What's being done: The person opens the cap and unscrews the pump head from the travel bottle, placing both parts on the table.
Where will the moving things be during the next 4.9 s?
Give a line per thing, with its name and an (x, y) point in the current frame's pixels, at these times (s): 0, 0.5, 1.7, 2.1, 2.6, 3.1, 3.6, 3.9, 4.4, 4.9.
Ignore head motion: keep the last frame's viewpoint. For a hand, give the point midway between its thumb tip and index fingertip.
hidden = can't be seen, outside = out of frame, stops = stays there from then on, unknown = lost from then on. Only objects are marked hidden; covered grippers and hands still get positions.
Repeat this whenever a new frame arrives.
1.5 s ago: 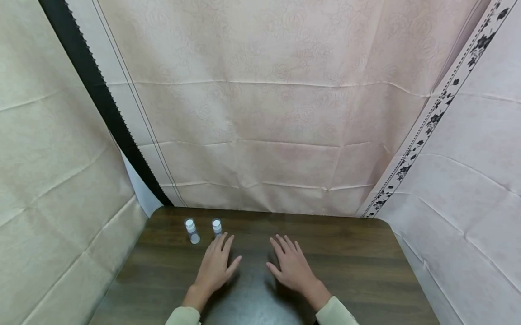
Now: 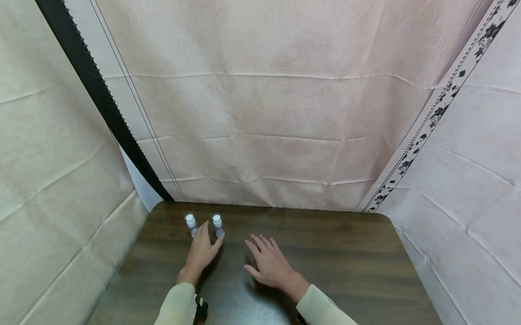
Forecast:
small clear plastic travel bottle: (220, 231) (220, 231) (219, 230) (219, 229) (225, 229) (232, 232) (242, 234) (247, 235) (254, 236) (265, 239)
white pump head: (217, 220) (217, 220) (218, 221) (218, 220) (226, 219) (237, 222) (250, 224) (257, 227) (266, 231) (275, 236)
clear plastic cap: (217, 218) (217, 218) (217, 218) (218, 217) (226, 217) (239, 219) (252, 221) (260, 224) (269, 230) (279, 235)
left hand: (212, 228) (215, 224) (218, 227) (218, 226) (226, 226) (235, 228) (245, 230) (251, 232) (258, 235) (265, 239)
right hand: (242, 253) (238, 254) (236, 256) (242, 252) (253, 248) (265, 243) (273, 238) (279, 236) (286, 234) (283, 233)

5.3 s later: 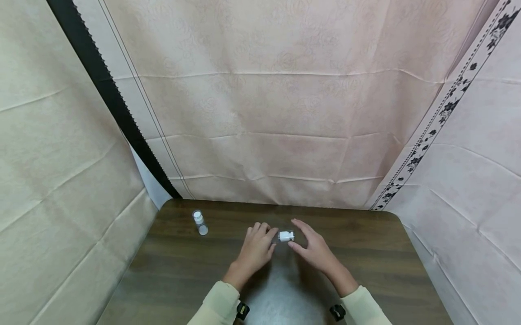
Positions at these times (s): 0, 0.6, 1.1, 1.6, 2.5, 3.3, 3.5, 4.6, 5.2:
small clear plastic travel bottle: (276, 237) (283, 240) (284, 242) (284, 242) (284, 245) (277, 243) (275, 242) (271, 242) (270, 243)
white pump head: (287, 236) (293, 240) (295, 241) (295, 242) (296, 244) (288, 241) (287, 240) (282, 238) (282, 238)
clear plastic cap: (291, 236) (297, 240) (299, 241) (300, 242) (301, 244) (303, 241) (304, 238) (312, 229) (311, 229)
right hand: (288, 232) (289, 240) (291, 242) (291, 242) (292, 244) (298, 241) (301, 238) (308, 230) (307, 229)

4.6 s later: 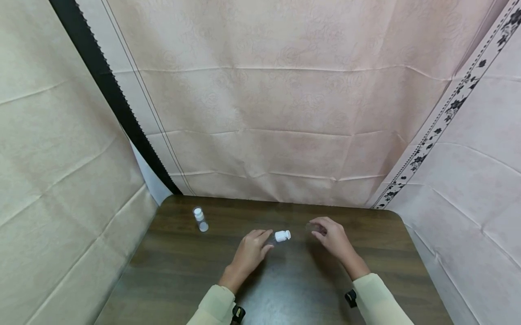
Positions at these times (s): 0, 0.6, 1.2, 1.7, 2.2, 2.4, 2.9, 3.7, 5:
small clear plastic travel bottle: (271, 239) (270, 241) (271, 242) (271, 242) (270, 242) (271, 242) (272, 241) (276, 241) (291, 245)
white pump head: (282, 236) (282, 236) (282, 237) (282, 237) (282, 237) (282, 237) (284, 237) (288, 237) (302, 245)
left hand: (271, 239) (271, 240) (272, 241) (271, 241) (271, 241) (271, 241) (273, 241) (276, 241) (289, 244)
right hand: (309, 228) (308, 227) (308, 228) (306, 230) (305, 231) (303, 228) (306, 226) (307, 229) (297, 242)

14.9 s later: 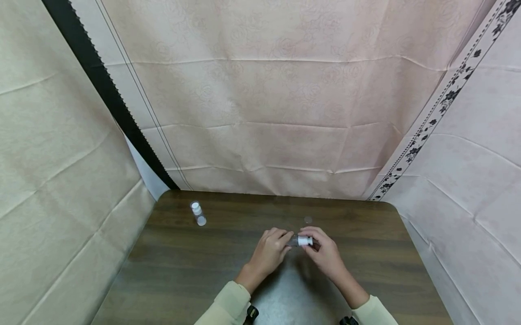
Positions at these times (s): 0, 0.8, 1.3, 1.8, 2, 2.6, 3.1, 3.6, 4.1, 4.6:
white pump head: (305, 240) (305, 240) (305, 240) (305, 240) (305, 240) (305, 240) (305, 241) (304, 239) (306, 236) (312, 230)
right hand: (299, 240) (301, 237) (300, 239) (300, 240) (300, 239) (301, 238) (301, 240) (299, 241) (303, 236) (309, 230)

